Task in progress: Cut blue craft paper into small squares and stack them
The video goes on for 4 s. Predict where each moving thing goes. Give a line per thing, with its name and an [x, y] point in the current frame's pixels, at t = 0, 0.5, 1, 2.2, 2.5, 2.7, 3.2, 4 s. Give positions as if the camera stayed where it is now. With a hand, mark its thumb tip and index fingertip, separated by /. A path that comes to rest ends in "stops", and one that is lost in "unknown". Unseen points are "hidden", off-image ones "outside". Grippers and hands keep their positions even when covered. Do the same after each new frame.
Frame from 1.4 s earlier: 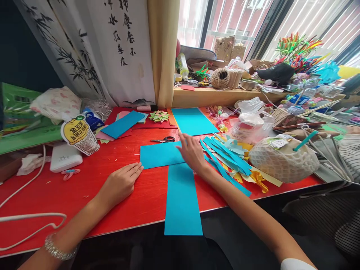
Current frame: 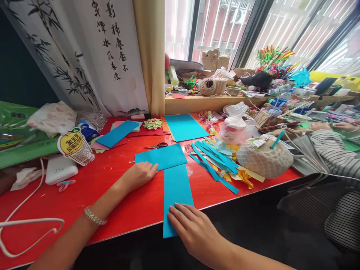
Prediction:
folded blue paper with a diagonal crease: [161, 157] [156, 148] [156, 182] [161, 182] [153, 173] [154, 173] [152, 174] [151, 183]
plain blue paper rectangle: [178, 194] [223, 144] [172, 178] [183, 173] stops
left hand: [155, 171]/[157, 168] [145, 153]/[148, 153] [152, 183]/[150, 193] [143, 156]/[141, 154] [134, 146]/[133, 143] [136, 146]/[133, 143] [137, 147]/[139, 148] [140, 150]/[142, 153]
right hand: [178, 230]/[166, 217] [250, 156]/[248, 136] [159, 208]/[146, 197] [157, 147]/[157, 146] [158, 145]/[156, 148] [160, 139]/[156, 149] [160, 143]/[159, 143] [135, 147]/[141, 149]

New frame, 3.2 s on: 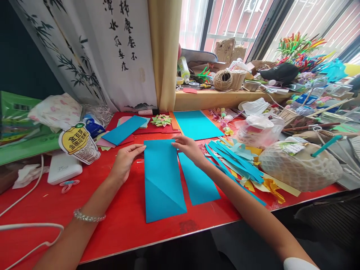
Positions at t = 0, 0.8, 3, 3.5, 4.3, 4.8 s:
folded blue paper with a diagonal crease: [163, 178] [161, 189] [157, 154] [160, 155] [159, 189] [160, 189]
right hand: [173, 143]/[171, 142] [144, 146]/[150, 148] [136, 164]/[134, 168] unknown

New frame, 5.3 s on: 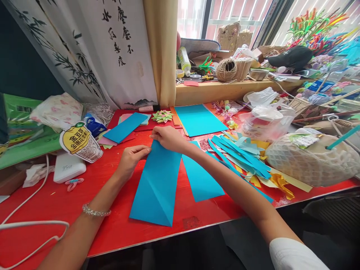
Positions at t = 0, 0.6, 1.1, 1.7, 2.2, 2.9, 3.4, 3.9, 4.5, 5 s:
folded blue paper with a diagonal crease: [158, 182] [168, 154] [178, 134] [196, 116] [181, 132] [148, 168] [148, 175] [149, 171] [161, 157] [179, 144]
left hand: [152, 149]/[154, 151] [154, 151]/[156, 153] [150, 150]/[153, 151] [145, 146]/[149, 147] [145, 149]/[150, 143] [138, 151]/[146, 151] [144, 153]/[150, 149] [146, 154]/[133, 165] [149, 154]/[137, 164] [151, 158]/[143, 166]
right hand: [152, 135]/[155, 139] [171, 113]/[172, 117] [191, 94]/[191, 99] [213, 73]/[211, 78] [142, 137]/[142, 141] [132, 145]/[141, 150] [138, 144]/[150, 150] [132, 140]/[148, 148] [155, 108]/[174, 120] [186, 95]/[200, 105]

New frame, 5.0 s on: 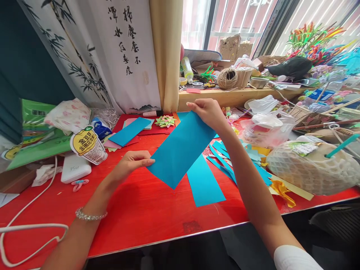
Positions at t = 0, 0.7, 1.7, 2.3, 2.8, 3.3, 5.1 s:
folded blue paper with a diagonal crease: [181, 149] hidden hidden [158, 152] [169, 160] [181, 147] [148, 172]
left hand: [154, 161]/[146, 169] [145, 155]/[141, 145] [141, 161]/[148, 163] [148, 161]/[156, 160] [153, 163]/[160, 165] [156, 163]/[161, 167] unknown
right hand: [188, 103]/[201, 112] [141, 147]/[148, 151] [143, 152]/[137, 154] [151, 137]/[150, 138] [167, 113]/[169, 117] [188, 95]/[190, 103] [140, 151]/[133, 154]

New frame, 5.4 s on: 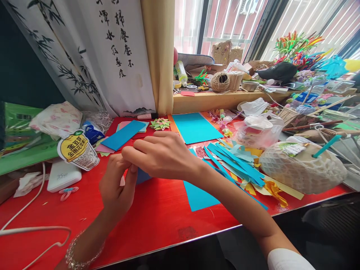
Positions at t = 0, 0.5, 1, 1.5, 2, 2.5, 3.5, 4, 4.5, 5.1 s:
folded blue paper with a diagonal crease: [143, 175] [148, 166] [170, 157] [184, 147] [201, 125] [187, 136] [157, 161] [171, 159] [177, 155] [190, 147]
left hand: [133, 165]/[139, 166] [139, 167]/[144, 167] [148, 171]/[153, 171] [153, 172]/[157, 174] [159, 178]/[165, 180] unknown
right hand: [134, 151]/[133, 155] [139, 144]/[139, 148] [161, 115]/[164, 122] [189, 93]/[196, 103] [218, 79]/[219, 91] [134, 159]/[130, 160] [147, 144]/[148, 146] [155, 129]/[161, 130] [175, 112]/[177, 116] [199, 96]/[200, 104]

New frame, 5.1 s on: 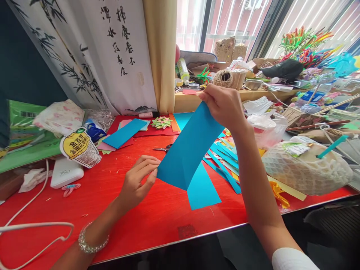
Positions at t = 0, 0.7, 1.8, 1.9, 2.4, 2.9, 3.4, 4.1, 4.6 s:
folded blue paper with a diagonal crease: [190, 146] [187, 122] [152, 171] [152, 171] [164, 163] [170, 156] [177, 149] [191, 144] [191, 142]
left hand: [156, 170]/[163, 172] [156, 168]/[164, 165] [144, 165]/[151, 163] [144, 164]/[152, 162] [149, 166]/[153, 168] [152, 167]/[156, 168] [155, 166]/[160, 166] [158, 168]/[162, 170] [158, 173]/[163, 175]
right hand: [200, 93]/[202, 102] [184, 97]/[192, 106] [143, 156]/[146, 158] [143, 156]/[147, 158] [150, 139]/[153, 142] [156, 130]/[162, 131] [170, 115]/[175, 118] [198, 96]/[199, 102] [202, 87]/[203, 96]

